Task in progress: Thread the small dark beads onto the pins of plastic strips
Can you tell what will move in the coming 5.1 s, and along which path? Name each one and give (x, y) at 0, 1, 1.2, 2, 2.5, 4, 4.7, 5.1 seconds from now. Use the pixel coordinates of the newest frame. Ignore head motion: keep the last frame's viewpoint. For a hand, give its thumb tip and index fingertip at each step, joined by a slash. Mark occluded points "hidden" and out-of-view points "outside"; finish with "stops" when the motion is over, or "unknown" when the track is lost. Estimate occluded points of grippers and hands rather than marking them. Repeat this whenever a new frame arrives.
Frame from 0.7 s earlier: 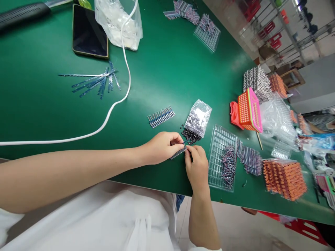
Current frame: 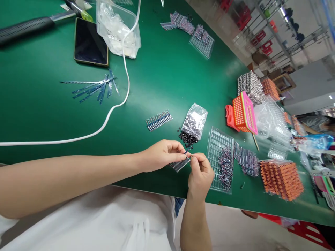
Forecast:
left hand: (188, 157)/(184, 157) (187, 161)/(188, 163) (187, 161)/(187, 162) (187, 160)/(188, 161) (185, 160)/(187, 163) (186, 161)/(187, 164) (189, 159)/(187, 159) (189, 159)/(187, 159)
right hand: (194, 156)/(190, 159) (190, 162)/(190, 160) stops

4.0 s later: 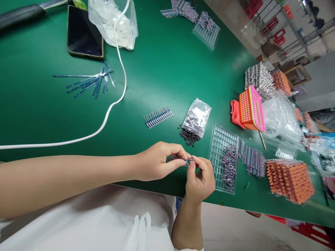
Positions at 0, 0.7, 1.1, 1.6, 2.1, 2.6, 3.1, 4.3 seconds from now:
blue strip of metal pins: (186, 162) (182, 164) (182, 164) (181, 164) (176, 170) (174, 172) stops
left hand: (185, 162)/(187, 164) (189, 160)/(187, 160) (189, 160)/(186, 160) (187, 160)/(185, 160) (186, 164)/(182, 163) (184, 165)/(180, 166) (183, 165)/(178, 167) (182, 166)/(176, 169)
right hand: (192, 161)/(192, 159) (193, 163)/(191, 163) (192, 163)/(191, 163) (190, 163)/(190, 162) (190, 165)/(188, 165) (188, 166)/(186, 166) (187, 165)/(185, 164) (184, 166)/(183, 166)

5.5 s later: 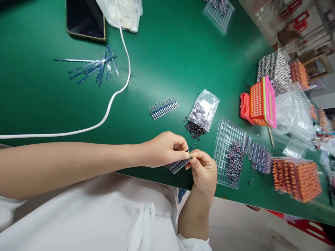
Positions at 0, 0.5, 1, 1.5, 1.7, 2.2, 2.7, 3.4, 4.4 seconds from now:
blue strip of metal pins: (178, 165) (179, 163) (187, 156) (184, 159) (183, 161) (184, 155) (183, 155) (182, 148) (182, 149)
left hand: (191, 156)/(185, 159) (192, 155)/(186, 156) (190, 155)/(192, 150) (191, 156)/(186, 161) (191, 159)/(185, 163) (194, 152)/(187, 154) (193, 152)/(187, 154) (191, 143)/(185, 145) (189, 143)/(185, 145)
right hand: (192, 157)/(190, 158) (198, 156)/(194, 154) (195, 155)/(194, 153) (193, 158)/(190, 157) (193, 160)/(190, 159) (232, 162)/(230, 160) (248, 146)/(247, 145) (198, 149)/(194, 139) (194, 146)/(191, 142)

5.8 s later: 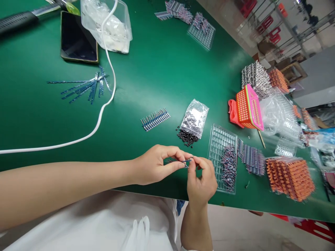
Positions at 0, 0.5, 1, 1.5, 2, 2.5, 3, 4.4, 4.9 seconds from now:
blue strip of metal pins: (183, 162) (183, 165) (184, 162) (184, 162) (181, 164) (181, 164) (181, 164) (176, 173) (174, 173)
left hand: (185, 165)/(185, 167) (183, 167)/(185, 169) (184, 163)/(184, 165) (182, 163)/(184, 165) (186, 160)/(184, 160) (185, 160)/(183, 161) (184, 161)/(184, 163) (182, 166)/(178, 169) (181, 167)/(177, 171)
right hand: (192, 160)/(192, 159) (192, 160)/(192, 156) (190, 161)/(191, 160) (189, 162)/(189, 159) (190, 165)/(189, 164) (189, 164)/(189, 163) (189, 165)/(187, 164) (186, 166)/(185, 167) (183, 168)/(183, 168)

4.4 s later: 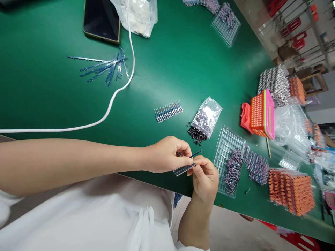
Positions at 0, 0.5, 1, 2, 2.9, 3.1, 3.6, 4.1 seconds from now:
blue strip of metal pins: (184, 169) (182, 169) (181, 169) (189, 162) (185, 152) stops
left hand: (192, 164)/(188, 166) (190, 164)/(185, 168) (189, 165)/(184, 169) (193, 160)/(189, 164) (194, 149)/(189, 150) (195, 150)/(189, 151) (194, 146)/(189, 147) (193, 146)/(188, 148)
right hand: (195, 164)/(193, 165) (191, 165)/(191, 165) (190, 165)/(189, 166) (197, 162)/(195, 161) (247, 150)/(244, 150) (227, 158)/(224, 153) (198, 152)/(195, 142) (194, 151)/(191, 145)

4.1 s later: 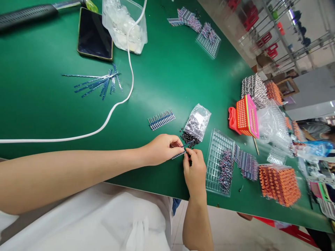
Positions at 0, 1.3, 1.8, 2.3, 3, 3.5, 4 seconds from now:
blue strip of metal pins: (178, 155) (187, 163) (188, 162) (186, 164) stops
left hand: (186, 150)/(182, 152) (191, 163)/(189, 163) (189, 163)/(190, 165) (187, 164)/(189, 166) (191, 160)/(188, 161) stops
right hand: (188, 155)/(185, 149) (193, 163)/(194, 161) (193, 162)/(194, 159) (191, 161)/(193, 159) (191, 165)/(191, 165) stops

